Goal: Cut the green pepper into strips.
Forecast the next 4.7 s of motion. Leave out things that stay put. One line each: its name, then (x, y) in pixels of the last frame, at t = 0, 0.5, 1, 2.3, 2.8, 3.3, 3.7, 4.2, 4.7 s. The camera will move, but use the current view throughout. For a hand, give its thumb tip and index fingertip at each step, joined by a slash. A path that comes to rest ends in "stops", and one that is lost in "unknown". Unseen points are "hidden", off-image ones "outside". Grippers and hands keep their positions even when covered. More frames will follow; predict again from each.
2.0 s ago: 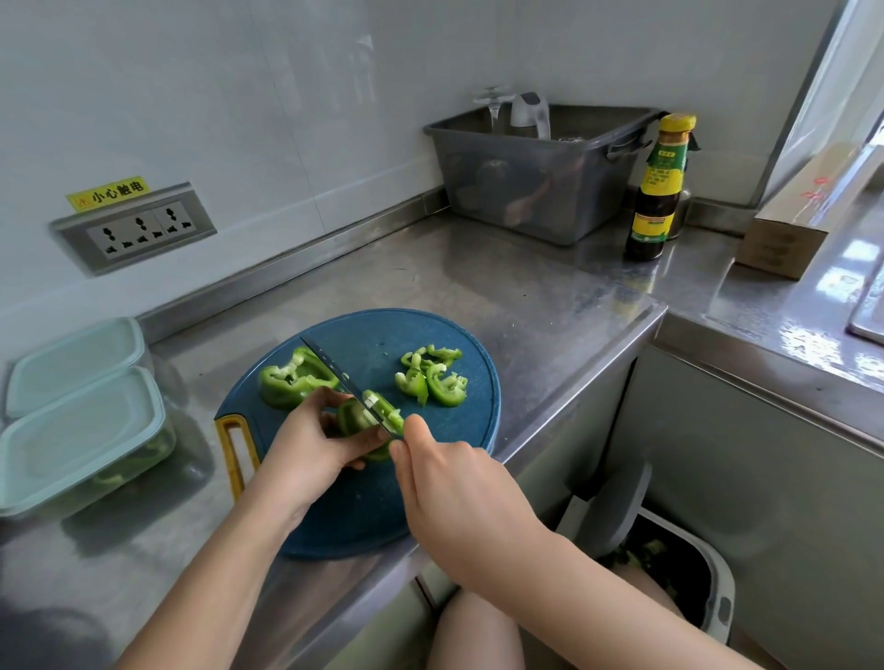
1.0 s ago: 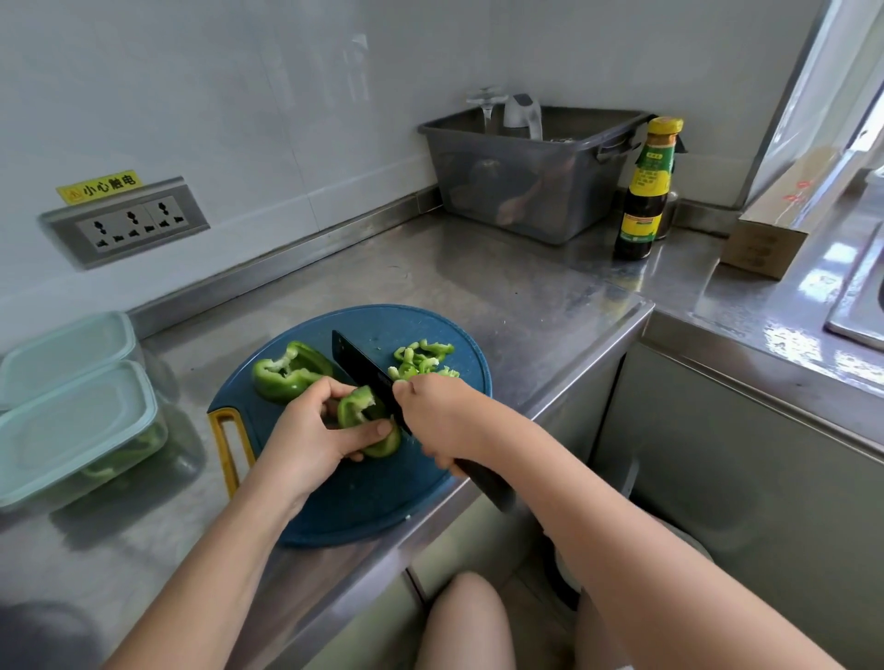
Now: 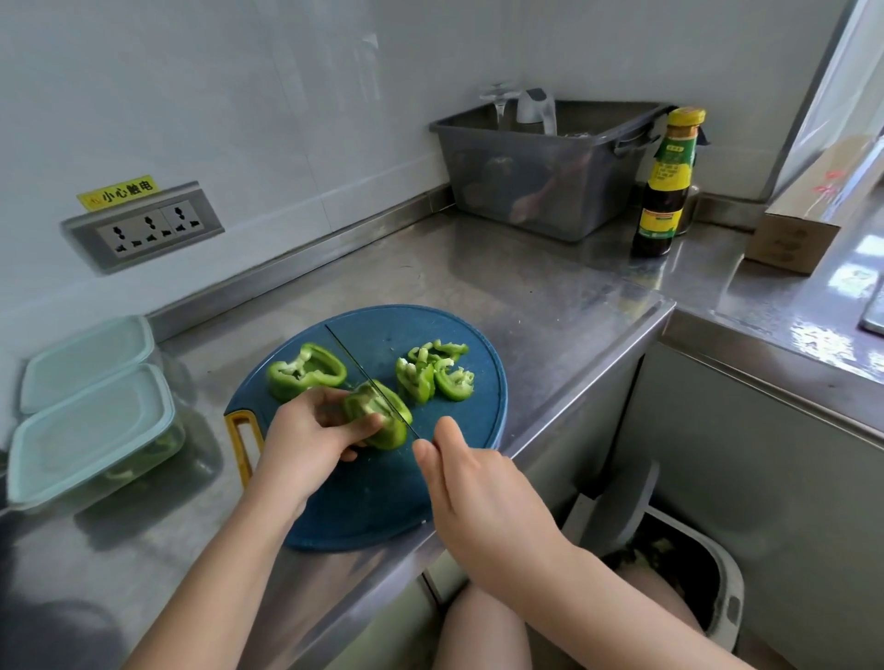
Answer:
black kitchen knife: (387, 402) (379, 405) (378, 392) (372, 405) (386, 417) (378, 382) (398, 385) (386, 402) (402, 427)
green pepper half: (377, 414) (377, 417) (371, 418) (382, 425) stops
left hand: (382, 415)/(360, 401) (371, 407)/(364, 400) (374, 409)/(369, 411) (368, 415)/(365, 424) (374, 411)/(371, 420) (386, 425)/(379, 432) (383, 419)/(374, 419) (379, 418)/(364, 419) (377, 414)/(361, 417)
right hand: (411, 441)/(445, 465) (400, 452)/(430, 464) (396, 425)/(418, 440) (393, 456)/(422, 468) (405, 454)/(432, 470) (398, 401)/(404, 413) (420, 401)/(452, 443) (404, 442)/(439, 473) (417, 463)/(451, 491)

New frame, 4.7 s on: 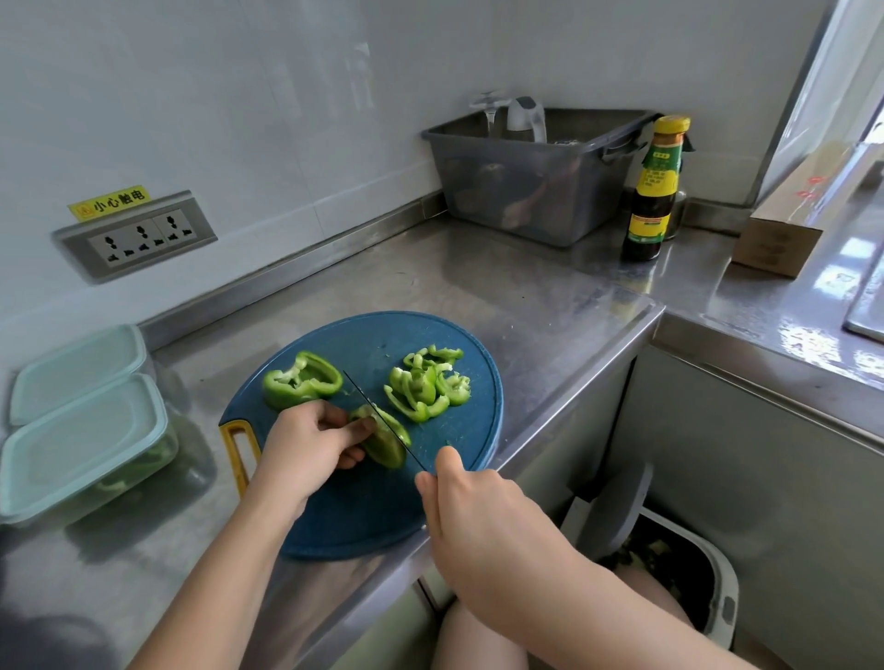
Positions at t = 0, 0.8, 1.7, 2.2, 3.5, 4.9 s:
black kitchen knife: (395, 434) (407, 389) (385, 417) (392, 406) (398, 425) (414, 418)
right hand: (411, 470)/(444, 497) (431, 390)/(434, 422) (402, 441)/(434, 484) (413, 430)/(445, 473) (436, 441)/(437, 473) (436, 426)/(451, 472)

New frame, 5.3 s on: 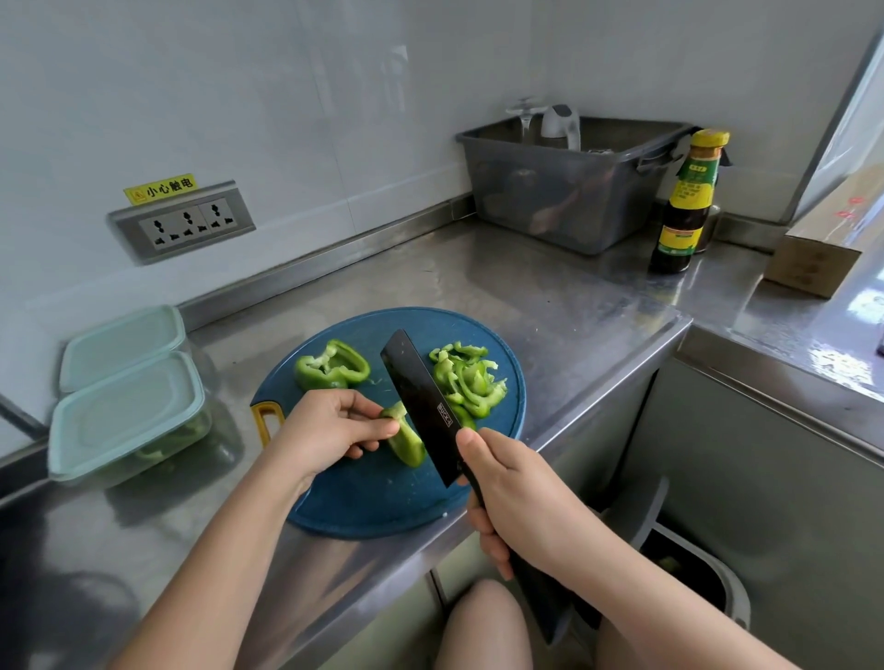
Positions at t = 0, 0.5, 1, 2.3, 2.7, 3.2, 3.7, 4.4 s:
black kitchen knife: (437, 423) (432, 426) (437, 429) (426, 431) (417, 425) (424, 432) (447, 397) (424, 404)
green pepper half: (403, 435) (402, 439) (406, 440) (409, 439) (406, 439) (411, 436) (416, 423) (418, 422)
left hand: (400, 429)/(386, 420) (399, 428)/(386, 424) (399, 429)/(387, 426) (400, 422)/(388, 420) (401, 422)/(392, 422) (401, 416)/(393, 412) (402, 409)/(399, 400) (407, 409)/(398, 406)
right hand: (455, 427)/(463, 477) (452, 437)/(465, 484) (457, 441)/(460, 482) (444, 445)/(468, 489) (441, 437)/(453, 473) (452, 467)/(464, 490) (470, 395)/(475, 437) (443, 411)/(462, 465)

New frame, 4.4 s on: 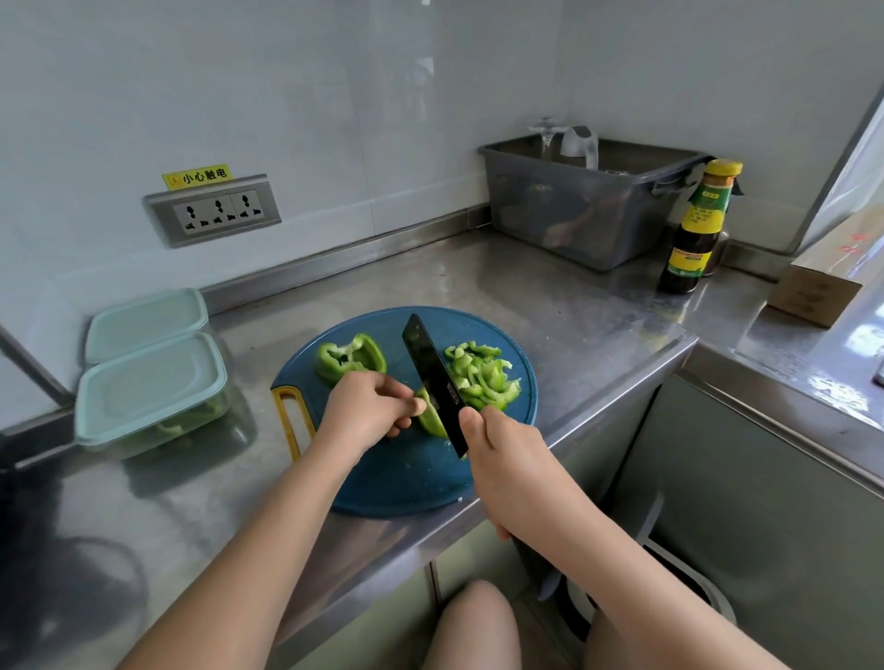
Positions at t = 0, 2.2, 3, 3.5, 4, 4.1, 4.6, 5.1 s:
black kitchen knife: (443, 395) (433, 407) (422, 411) (423, 391) (450, 379) (442, 364) (427, 426) (448, 398)
green pepper half: (349, 358) (349, 358) (349, 358) (349, 358) (349, 358) (349, 358) (353, 363) (354, 416)
left hand: (421, 403)/(413, 398) (418, 412)/(400, 404) (413, 419)/(410, 425) (413, 422)/(405, 426) (417, 416)/(409, 425) (411, 397)/(400, 403) (376, 404)/(335, 328) (378, 444)/(345, 394)
right hand: (461, 403)/(476, 455) (446, 406)/(455, 449) (433, 436)/(444, 468) (434, 426)/(435, 426) (472, 372)/(473, 413) (457, 366)/(465, 421) (447, 431)/(455, 480) (470, 402)/(476, 450)

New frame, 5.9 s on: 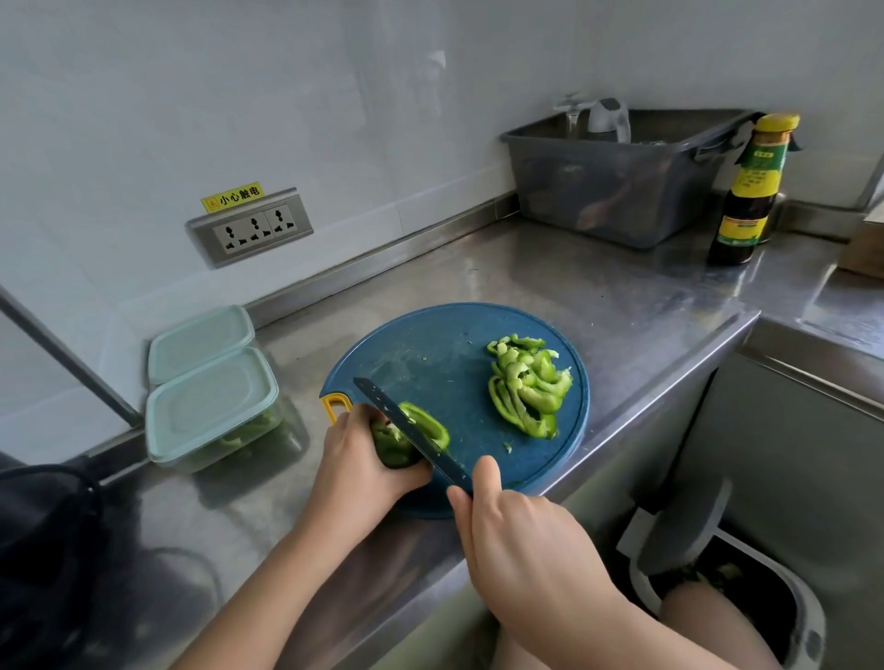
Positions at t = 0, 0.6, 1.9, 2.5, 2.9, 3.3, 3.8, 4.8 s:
black kitchen knife: (427, 446) (418, 422) (412, 440) (514, 433) (425, 431) (422, 453) (423, 452) (414, 393)
left hand: (437, 469)/(400, 424) (433, 461)/(397, 422) (433, 465)/(397, 433) (421, 460)/(379, 418) (434, 458)/(388, 428) (435, 465)/(409, 430) (442, 470)/(398, 424) (440, 472)/(402, 434)
right hand: (460, 482)/(495, 495) (438, 445)/(467, 461) (447, 476)/(482, 506) (532, 418)/(561, 474) (454, 471)/(499, 502) (457, 481)/(499, 494) (455, 490)/(487, 504) (450, 404)/(445, 392)

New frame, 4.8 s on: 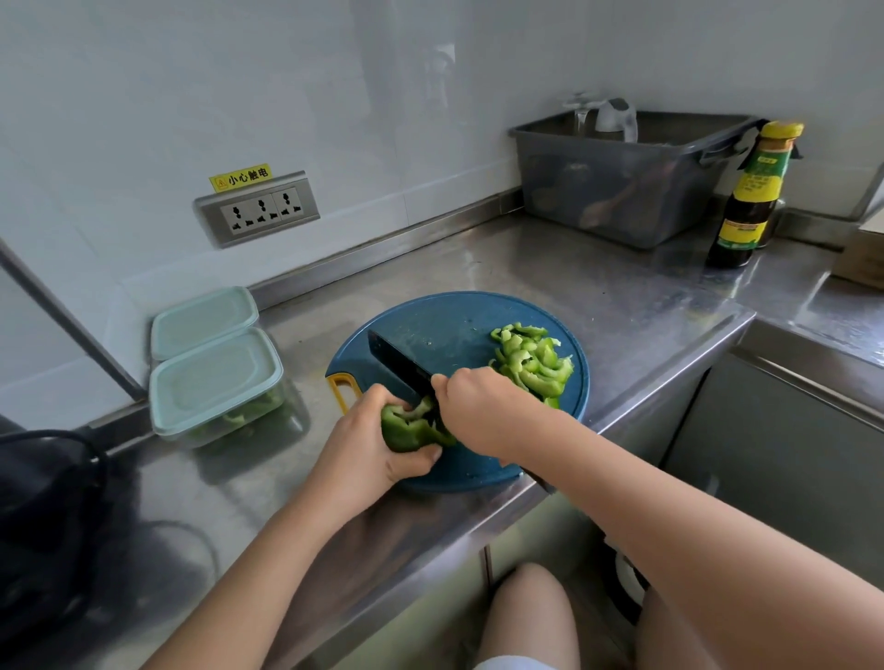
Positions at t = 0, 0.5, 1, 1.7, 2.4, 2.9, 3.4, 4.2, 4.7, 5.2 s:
black kitchen knife: (418, 377) (417, 405) (423, 416) (436, 426) (434, 397) (459, 377) (424, 405) (425, 404) (406, 387) (463, 368)
left hand: (442, 455)/(406, 417) (440, 432)/(394, 410) (443, 442)/(411, 391) (445, 448)/(410, 391) (450, 435)/(394, 414) (441, 431)/(401, 398) (447, 437)/(398, 413) (447, 438)/(416, 406) (440, 445)/(397, 420) (452, 432)/(402, 406)
right hand: (454, 389)/(449, 378) (447, 429)/(492, 446) (455, 440)/(497, 455) (468, 455)/(503, 468) (457, 408)/(480, 441) (474, 372)/(481, 410) (454, 437)/(504, 480) (444, 436)/(489, 480) (440, 401)/(434, 400) (476, 357)/(504, 414)

